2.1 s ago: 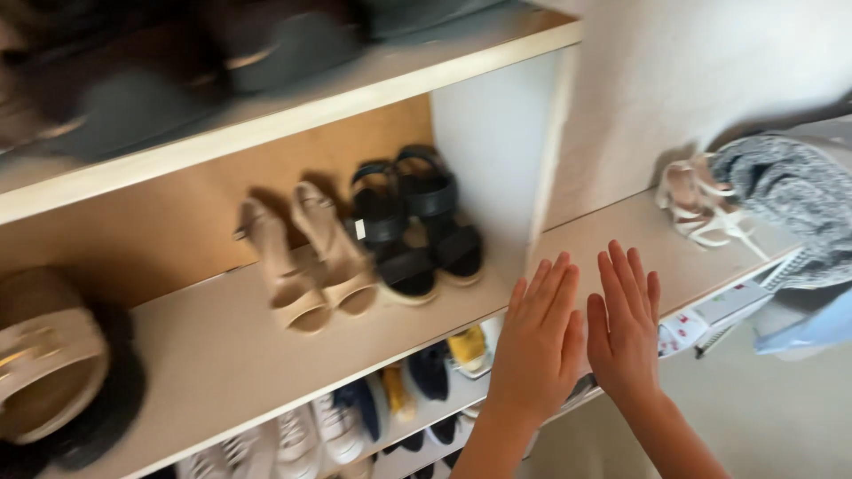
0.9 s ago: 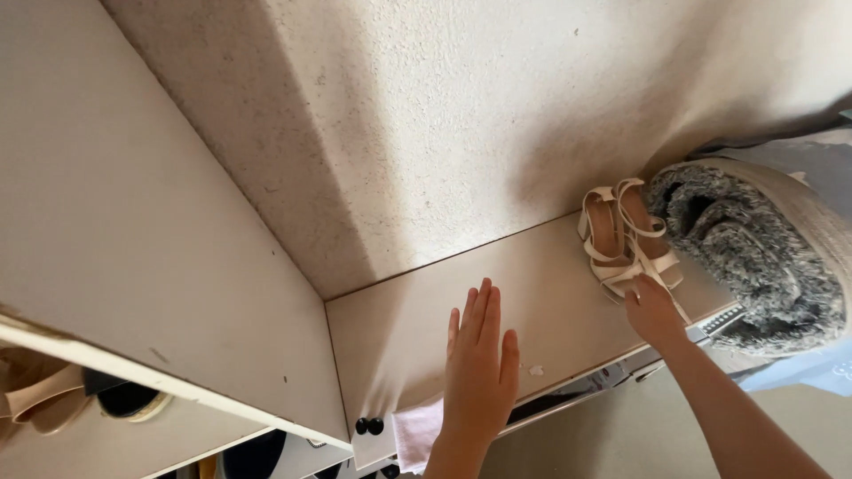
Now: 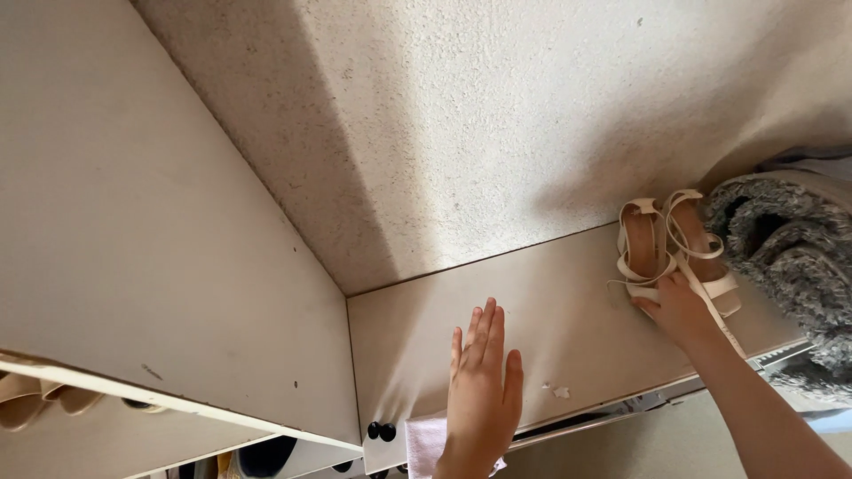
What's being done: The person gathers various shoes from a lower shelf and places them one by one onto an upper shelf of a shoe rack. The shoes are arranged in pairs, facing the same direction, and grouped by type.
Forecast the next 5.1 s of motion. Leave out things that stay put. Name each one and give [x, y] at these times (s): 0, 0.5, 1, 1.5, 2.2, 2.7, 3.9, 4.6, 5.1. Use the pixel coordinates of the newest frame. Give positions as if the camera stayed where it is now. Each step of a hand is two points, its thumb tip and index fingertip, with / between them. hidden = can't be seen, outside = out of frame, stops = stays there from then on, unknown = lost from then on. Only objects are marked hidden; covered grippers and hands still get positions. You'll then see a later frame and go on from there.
white strappy block-heel sandal: [643, 249] [616, 266] [540, 365] outside outside outside outside outside outside
left hand: [512, 354]/[501, 310] [500, 373]/[492, 325] [453, 465]/[444, 394] outside outside outside outside outside outside
right hand: [632, 298]/[656, 285] [623, 329]/[652, 326] [558, 452]/[584, 438] outside outside outside outside outside [1, 471]/outside

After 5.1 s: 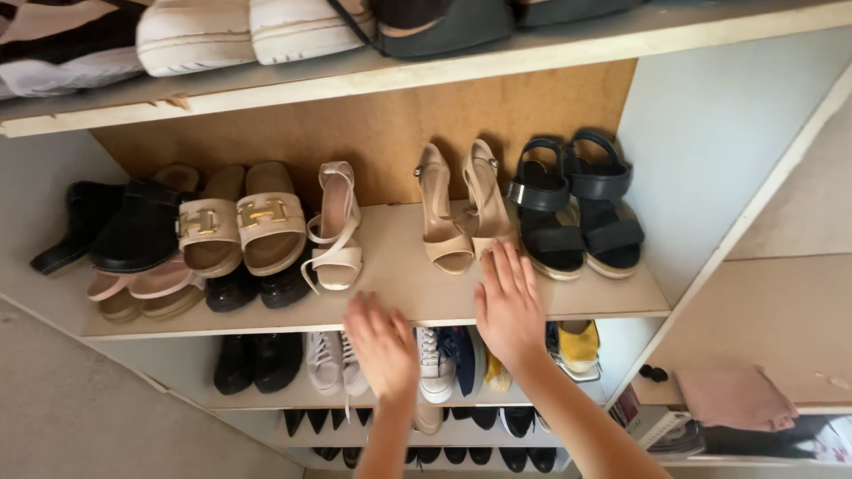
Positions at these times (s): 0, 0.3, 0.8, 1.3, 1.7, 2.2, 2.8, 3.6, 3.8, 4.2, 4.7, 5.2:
white strappy block-heel sandal: outside outside outside outside outside outside outside outside outside [756, 349] [493, 263] [403, 239]
left hand: [391, 312]/[373, 296] [511, 335]/[492, 303] [760, 355]/[753, 310] [847, 321]/[825, 280] outside/[848, 274] outside/[841, 279] [839, 316]/[824, 276] [830, 322]/[833, 278] [778, 329]/[796, 285] [615, 316]/[599, 272] [415, 322]/[390, 287] [368, 311]/[337, 281]
right hand: [478, 287]/[483, 254] [550, 334]/[560, 297] [797, 366]/[827, 323] outside outside outside outside outside outside [796, 434]/[764, 387] [539, 363]/[558, 348] [410, 310]/[420, 299]

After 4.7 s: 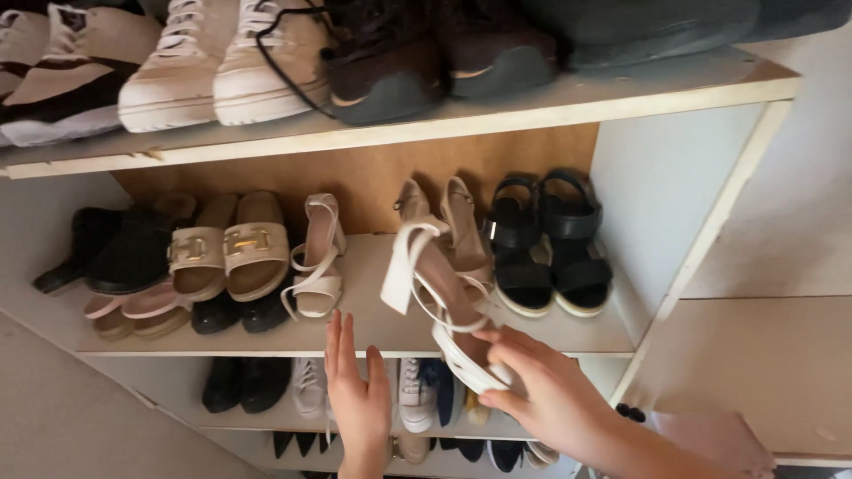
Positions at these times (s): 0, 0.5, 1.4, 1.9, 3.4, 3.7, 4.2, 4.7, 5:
white strappy block-heel sandal: [443, 297] [373, 267] [359, 250] [358, 256] [365, 243] stops
left hand: [370, 351]/[349, 315] [336, 336]/[308, 306] [344, 328]/[311, 301] [345, 329]/[311, 301] [334, 304]/[317, 295] [332, 304]/[315, 293] [330, 316]/[307, 299] [359, 350]/[338, 322] [379, 361]/[356, 331]
right hand: [482, 398]/[501, 384] [373, 338]/[384, 327] [347, 301]/[354, 289] [376, 273]/[374, 275] [347, 312]/[354, 269] [344, 311]/[353, 268] [348, 310]/[361, 268] [375, 343]/[387, 306] [401, 363]/[403, 328]

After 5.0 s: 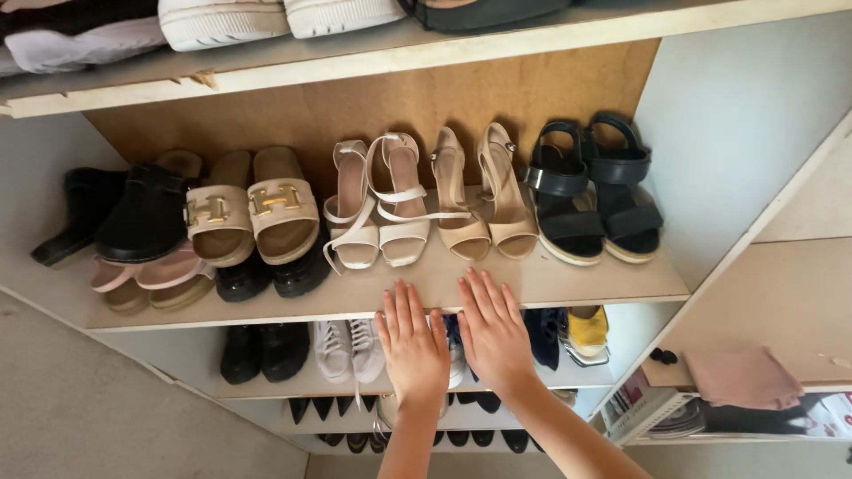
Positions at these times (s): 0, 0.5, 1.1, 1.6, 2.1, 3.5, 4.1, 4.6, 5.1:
black lace-up ankle boot: [240, 354] [240, 354] [240, 354] [240, 354] [240, 354] [245, 354] [239, 351] [233, 361] [243, 389]
left hand: [435, 314]/[408, 285] [459, 332]/[431, 299] [464, 366]/[436, 327] [377, 388]/[352, 355] [256, 394]/[233, 372] [270, 378]/[219, 375] [262, 369]/[217, 368] [236, 367]/[221, 369] [249, 408]/[230, 414]
right hand: [460, 314]/[460, 279] [501, 342]/[491, 301] [507, 374]/[495, 322] [412, 402]/[399, 356] [299, 407]/[290, 367] [293, 427]/[291, 386] [280, 429]/[278, 391] [288, 427]/[287, 389] [274, 426]/[280, 392]

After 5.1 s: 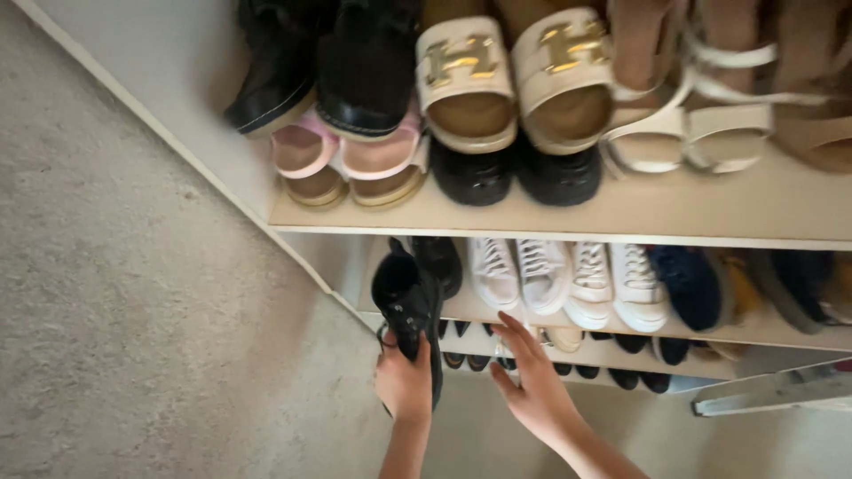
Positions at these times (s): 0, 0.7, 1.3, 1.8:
black lace-up ankle boot: [409, 313] [783, 374] outside outside
left hand: [423, 336]/[399, 339] [750, 404]/[726, 365] outside outside
right hand: [491, 367]/[490, 327] [811, 383]/outside outside outside

